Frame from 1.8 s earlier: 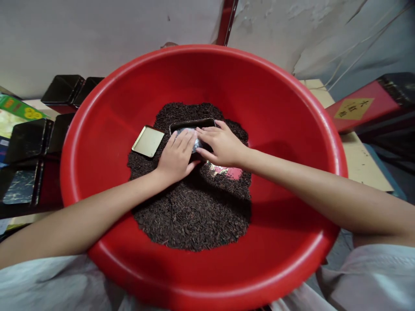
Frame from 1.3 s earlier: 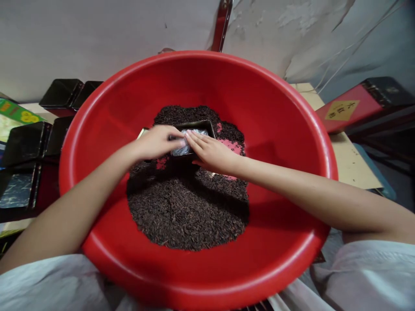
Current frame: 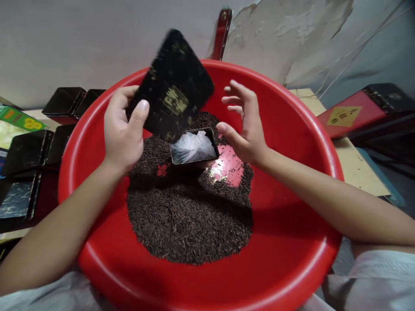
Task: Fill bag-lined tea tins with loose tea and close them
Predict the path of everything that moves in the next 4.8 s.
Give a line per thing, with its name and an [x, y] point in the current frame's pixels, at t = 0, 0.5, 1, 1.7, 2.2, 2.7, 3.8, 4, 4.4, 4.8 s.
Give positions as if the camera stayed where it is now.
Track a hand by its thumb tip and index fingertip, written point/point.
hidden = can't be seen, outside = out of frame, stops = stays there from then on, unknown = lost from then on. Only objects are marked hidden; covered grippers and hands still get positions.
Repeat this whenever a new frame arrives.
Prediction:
red and black tea tin: [194, 154] [200, 153] [199, 158] [195, 162] [193, 162] [195, 164] [195, 159] [195, 160] [196, 165] [196, 160]
black and gold tin lid: [172, 86] [233, 96] [202, 132] [195, 143] [193, 146] [195, 151] [197, 174] [197, 175] [196, 155] [195, 147]
left hand: [155, 103]/[148, 102] [193, 156]/[196, 140] [196, 163]/[197, 144] [167, 145]/[168, 137] [177, 141]/[175, 135] [176, 133]/[176, 142] [187, 153]/[183, 155] [187, 153]/[183, 156] [193, 146]/[181, 134] [198, 172]/[197, 136]
right hand: [215, 122]/[219, 83] [248, 97]/[234, 102] [222, 123]/[217, 115] [211, 139]/[214, 127] [209, 137]/[210, 126] [205, 129]/[208, 133] [205, 158]/[206, 153] [205, 159]/[207, 154] [204, 139]/[203, 137] [198, 165]/[197, 141]

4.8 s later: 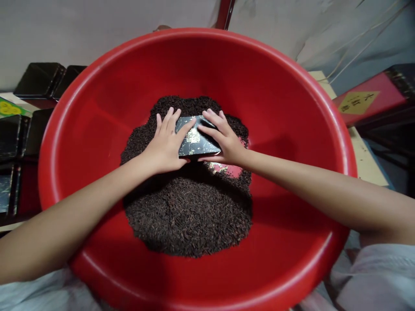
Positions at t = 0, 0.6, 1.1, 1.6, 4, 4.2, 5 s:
red and black tea tin: [196, 151] [197, 145] [214, 133] outside [335, 96] [339, 93] [347, 101]
black and gold tin lid: [195, 136] [195, 129] [213, 108] outside [368, 76] [372, 74] [369, 82]
left hand: [197, 163]/[196, 124] [192, 159]/[196, 114] [202, 149]/[220, 70] unknown
right hand: [198, 156]/[197, 129] [198, 158]/[197, 117] [221, 161]/[239, 82] unknown

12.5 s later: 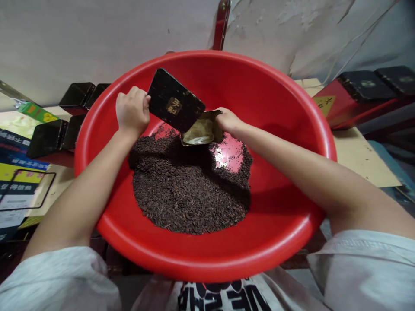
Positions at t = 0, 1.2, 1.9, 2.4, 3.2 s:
black and gold tin lid: [175, 102] [150, 133] stops
clear plastic liner bag: [198, 133] [195, 124] [198, 137] [200, 132] [183, 131]
left hand: [148, 94]/[143, 98] [202, 133]/[207, 135] [184, 133]/[183, 135] [184, 132]/[195, 127] [184, 147]/[185, 146]
right hand: [217, 120]/[211, 118] [210, 117]/[204, 115] [214, 117]/[204, 116] [212, 118]/[207, 115] [205, 118]/[202, 115]

